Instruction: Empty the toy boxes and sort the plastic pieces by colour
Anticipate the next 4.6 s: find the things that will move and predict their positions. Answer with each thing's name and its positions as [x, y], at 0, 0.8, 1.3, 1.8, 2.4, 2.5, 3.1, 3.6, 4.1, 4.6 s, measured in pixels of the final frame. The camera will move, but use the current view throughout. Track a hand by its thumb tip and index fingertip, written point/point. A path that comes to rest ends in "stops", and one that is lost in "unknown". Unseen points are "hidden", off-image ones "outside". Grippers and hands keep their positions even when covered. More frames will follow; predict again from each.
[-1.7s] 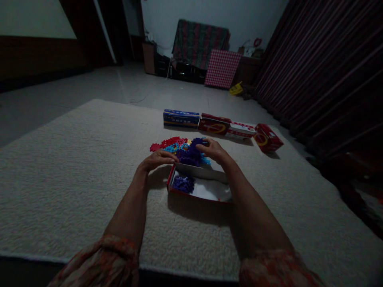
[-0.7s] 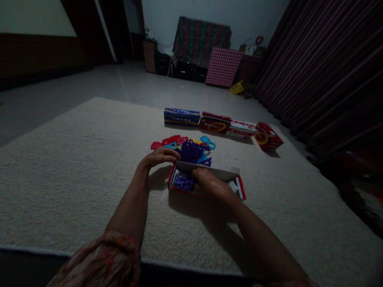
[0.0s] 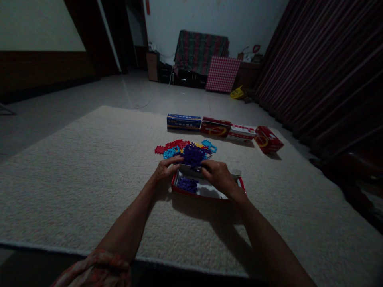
long red and yellow-green box: [208, 183] [208, 183] [208, 183] [208, 183] [208, 183] [208, 183] [210, 186] [213, 197] [212, 189] [211, 184]
bunch of purple plastic pieces: [187, 184] [184, 182] [186, 182] [192, 180] [190, 149] [186, 155] [186, 155] [186, 155] hidden hidden
left hand: [181, 166]/[183, 160] [180, 166]/[183, 161] [180, 166]/[183, 162] [180, 166]/[183, 162] [180, 165]/[183, 162] [180, 165]/[182, 161] [181, 165]/[183, 158] [182, 173]/[187, 162] [180, 168]/[184, 157] [179, 163]/[180, 150]
right hand: [202, 168]/[197, 165] [187, 184]/[190, 182] [184, 188]/[185, 178] [190, 185]/[191, 177] [188, 144]/[193, 143] [194, 143]/[198, 141] [231, 168]/[231, 163] [236, 178]/[231, 167] [235, 171]/[230, 160] [235, 165]/[236, 154]

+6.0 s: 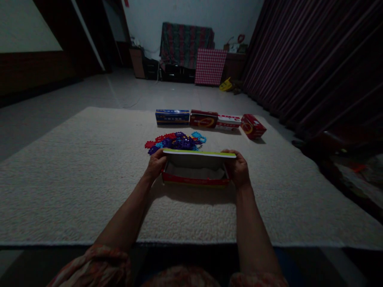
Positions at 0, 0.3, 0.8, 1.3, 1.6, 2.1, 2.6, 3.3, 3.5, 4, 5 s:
long red and yellow-green box: [197, 168] [197, 172] [197, 173] [196, 171] [195, 171] [195, 172] [192, 171] [241, 150] [268, 153] [279, 153] [286, 154]
left hand: [170, 157]/[171, 151] [168, 160]/[169, 156] [167, 167]/[172, 156] [171, 162]/[173, 156] [171, 163]/[173, 156] [172, 169]/[174, 160] [169, 164]/[173, 159] [187, 135]/[187, 133] [185, 131]/[184, 128] unknown
right hand: [228, 157]/[228, 153] [227, 165]/[229, 164] [236, 165]/[223, 157] [221, 171]/[220, 160] [221, 169]/[220, 159] [219, 177]/[218, 166] [214, 188]/[214, 171] [251, 162]/[251, 149] [276, 159]/[279, 151] [283, 158]/[293, 154] [248, 126]/[260, 125]

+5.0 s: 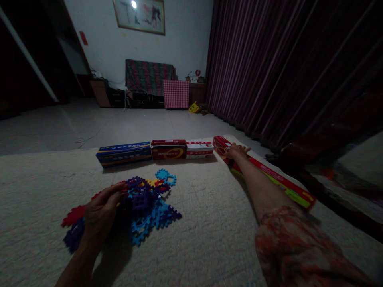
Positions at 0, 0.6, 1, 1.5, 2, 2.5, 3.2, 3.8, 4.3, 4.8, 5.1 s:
short dark red box with gold swirl: [226, 149] [212, 145] [161, 239] [134, 286] [132, 282] outside outside [136, 276] [142, 266] [155, 253] [151, 260]
left hand: [123, 192]/[124, 185] [130, 191]/[134, 185] [131, 234]/[139, 204] outside/[116, 262] outside/[124, 250] outside/[120, 257] outside/[121, 261] [93, 283]/[112, 234] [104, 239]/[104, 204] [132, 254]/[132, 210] [122, 250]/[128, 216]
right hand: [221, 151]/[233, 147] [220, 157]/[225, 142] [191, 252]/[178, 220] outside/[148, 263] [161, 285]/[146, 261] outside/[141, 269] [168, 279]/[151, 259] [170, 241]/[168, 226] [170, 226]/[173, 211] [181, 214]/[186, 196] [183, 221]/[183, 207]

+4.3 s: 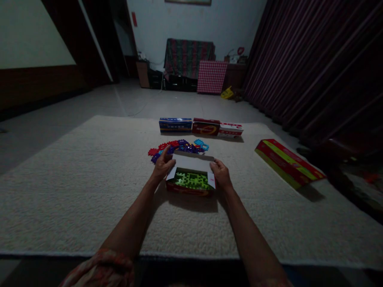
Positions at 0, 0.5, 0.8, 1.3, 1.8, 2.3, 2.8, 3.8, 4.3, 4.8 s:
green plastic gear piece: hidden hidden hidden hidden hidden hidden [195, 171] [183, 150] [176, 151] [176, 151]
left hand: [176, 160]/[171, 147] [188, 171]/[185, 154] [184, 166]/[185, 155] [174, 163]/[181, 155] [174, 164]/[180, 153] [173, 164]/[183, 157] stops
right hand: [209, 162]/[209, 160] [216, 160]/[217, 155] [217, 162]/[217, 157] [210, 177]/[213, 161] [223, 174]/[222, 170] [218, 177]/[219, 175] [195, 172]/[188, 170] [189, 147]/[184, 142] [201, 180]/[197, 174] [202, 184]/[201, 181]

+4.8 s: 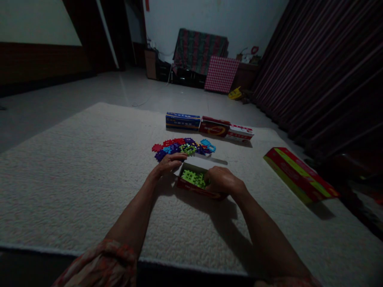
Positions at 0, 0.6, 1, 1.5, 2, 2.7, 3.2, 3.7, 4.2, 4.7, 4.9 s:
short dark red box with gold swirl: [201, 181] [208, 187] [209, 189] [216, 193] stops
green plastic gear piece: hidden [212, 186] [204, 148] [198, 162] [198, 162] [198, 162] [198, 162] [198, 162] hidden hidden hidden
green plastic gear piece: hidden hidden hidden hidden hidden hidden hidden hidden [203, 186] [208, 163] [202, 148]
left hand: [181, 164]/[187, 160] [187, 168]/[192, 167] [187, 169]/[191, 168] [192, 175]/[195, 175] stops
right hand: [209, 189]/[207, 185] [217, 192]/[222, 193] [205, 155]/[208, 157] [212, 176]/[209, 176] [208, 198]/[203, 188] [212, 180]/[208, 183] [211, 189]/[206, 187] [207, 196]/[206, 196] [211, 191]/[210, 195] [217, 164]/[212, 164] [212, 152]/[209, 147]

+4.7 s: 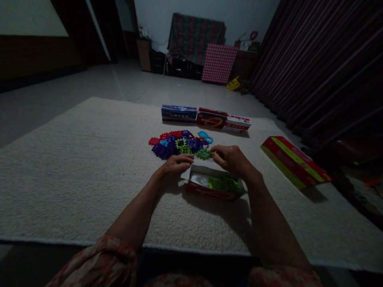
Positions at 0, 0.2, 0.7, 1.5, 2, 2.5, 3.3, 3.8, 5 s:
green plastic gear piece: [204, 154] [198, 139] [195, 152] [195, 152] [195, 152] [195, 152] hidden hidden hidden
green plastic gear piece: hidden hidden hidden hidden hidden [212, 143] [215, 152] stops
right hand: [213, 154]/[208, 154] [208, 142]/[205, 137] [224, 182]/[230, 179] unknown

